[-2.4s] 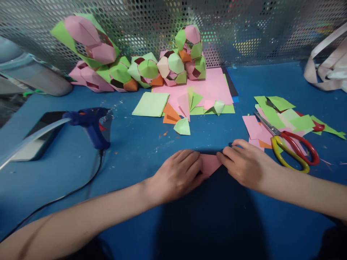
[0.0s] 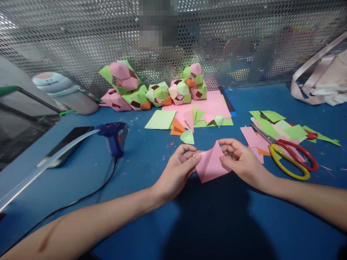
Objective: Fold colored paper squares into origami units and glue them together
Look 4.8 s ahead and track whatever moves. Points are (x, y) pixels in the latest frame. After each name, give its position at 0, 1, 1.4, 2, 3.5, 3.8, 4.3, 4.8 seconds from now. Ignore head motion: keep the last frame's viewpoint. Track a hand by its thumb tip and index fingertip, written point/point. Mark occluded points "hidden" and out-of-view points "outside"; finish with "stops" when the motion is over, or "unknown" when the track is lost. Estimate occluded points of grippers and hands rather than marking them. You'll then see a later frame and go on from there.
small pink origami paper square: (211, 163) (206, 170) (207, 165) (205, 167) (205, 172) (205, 172) (205, 174) (204, 176)
left hand: (200, 154)/(195, 153) (199, 155)/(201, 155) (203, 160)/(202, 155) (202, 162)/(202, 158) (203, 162)/(204, 169) (203, 164)/(206, 170) (202, 163)/(208, 167) (197, 167)/(207, 169)
right hand: (220, 157)/(217, 144) (218, 166)/(207, 164) (212, 160)/(212, 157) (214, 158)/(212, 156) (207, 163)/(208, 166) (208, 163)/(209, 168) (210, 168)/(204, 167) (217, 171)/(204, 173)

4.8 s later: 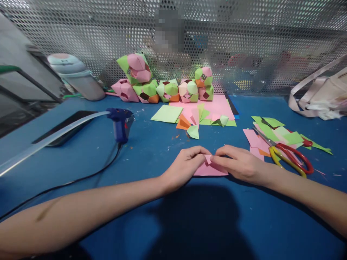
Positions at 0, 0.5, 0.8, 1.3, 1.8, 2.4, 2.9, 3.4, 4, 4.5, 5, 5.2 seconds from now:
small pink origami paper square: (209, 167) (211, 165) (211, 166) (210, 166) (211, 166) (211, 167) (211, 167) (212, 165) (213, 168) (214, 160) (212, 167) (210, 164)
left hand: (204, 157)/(213, 160) (209, 158)/(214, 158) (210, 156)/(214, 158) (207, 156)/(215, 159) (215, 156)/(215, 159) (215, 157)/(215, 161) (213, 157)/(214, 160) (213, 155)/(212, 159) (214, 159)/(214, 162) (211, 154)/(214, 153) (212, 158)/(213, 159) (210, 156)/(210, 157)
right hand: (223, 163)/(209, 164) (223, 164)/(209, 160) (219, 162)/(213, 160) (220, 164)/(212, 162) (221, 161)/(214, 159) (221, 161)/(213, 159) (221, 160)/(211, 157) (221, 155)/(213, 153) (219, 157)/(216, 158) (222, 152)/(218, 154) (219, 158)/(214, 154) (215, 158)/(215, 151)

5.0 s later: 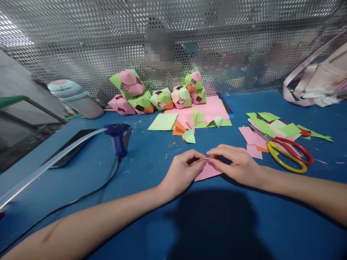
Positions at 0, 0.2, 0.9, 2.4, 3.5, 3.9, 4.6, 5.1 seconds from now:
small pink origami paper square: (208, 170) (206, 168) (206, 162) (207, 172) (205, 166) (206, 168) stops
left hand: (208, 161)/(209, 162) (205, 159)/(206, 160) (203, 156)/(200, 158) (207, 160)/(208, 163) (204, 159)/(197, 159) (206, 158)/(203, 160) (206, 159)/(202, 162) (205, 158)/(201, 162)
right hand: (214, 161)/(208, 157) (211, 160)/(210, 154) (211, 157)/(213, 154) (211, 157)/(207, 160) (212, 159)/(213, 161) (212, 163)/(207, 165) (213, 160)/(209, 164) (209, 160)/(206, 158)

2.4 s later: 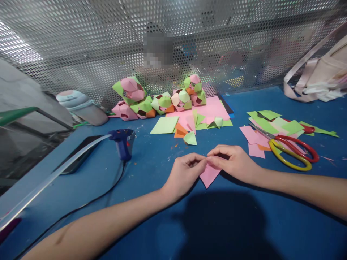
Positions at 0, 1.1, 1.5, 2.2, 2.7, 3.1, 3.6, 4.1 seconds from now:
left hand: (209, 161)/(210, 164) (206, 160)/(199, 161) (207, 159)/(205, 162) stops

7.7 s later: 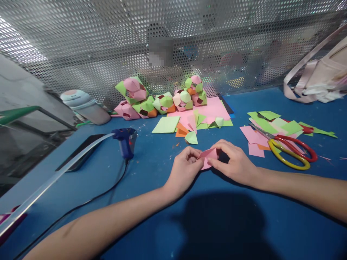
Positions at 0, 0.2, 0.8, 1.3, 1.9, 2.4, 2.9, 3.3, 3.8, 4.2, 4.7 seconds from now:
left hand: (206, 159)/(201, 159) (207, 160)/(200, 161) (209, 159)/(202, 161) (208, 159)/(204, 160) (208, 159)/(206, 160) (210, 161)/(208, 160) (210, 161)/(208, 160) (209, 159)/(208, 160) (209, 158)/(206, 159) (208, 157)/(210, 159) (208, 157)/(212, 159)
right hand: (211, 159)/(211, 155) (212, 156)/(213, 156) (214, 161)/(213, 163) (210, 158)/(208, 161) (210, 159)/(206, 161) (210, 157)/(208, 160) stops

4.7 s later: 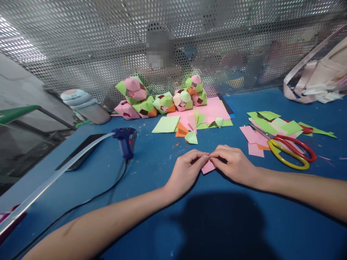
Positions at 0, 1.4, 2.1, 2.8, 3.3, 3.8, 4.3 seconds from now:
left hand: (208, 156)/(212, 158) (208, 157)/(208, 158) (207, 156)/(209, 158) (209, 157)/(210, 160) (212, 159)/(210, 163) (212, 160)/(210, 163) (212, 162)/(211, 166)

